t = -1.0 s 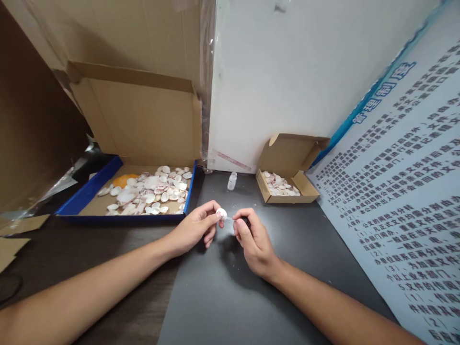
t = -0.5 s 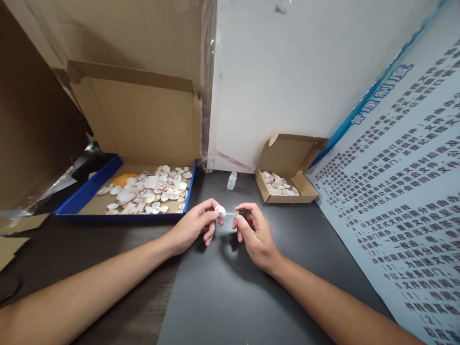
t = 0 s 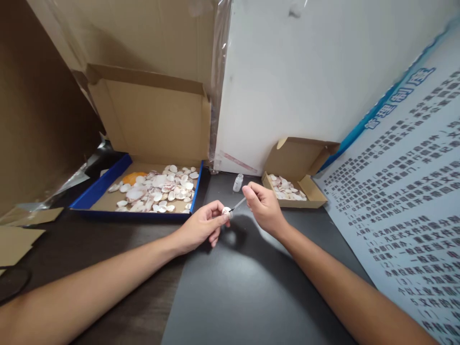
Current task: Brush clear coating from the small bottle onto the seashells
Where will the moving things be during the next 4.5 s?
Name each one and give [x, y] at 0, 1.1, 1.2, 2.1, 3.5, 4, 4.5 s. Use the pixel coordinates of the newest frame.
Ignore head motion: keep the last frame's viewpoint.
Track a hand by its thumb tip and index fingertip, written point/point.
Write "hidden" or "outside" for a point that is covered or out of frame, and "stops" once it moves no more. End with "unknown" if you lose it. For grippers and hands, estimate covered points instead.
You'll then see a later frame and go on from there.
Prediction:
right hand: [242, 188]/[253, 204] [236, 196]/[244, 203] [236, 196]/[243, 207] [234, 199]/[244, 208] [233, 201]/[241, 205] stops

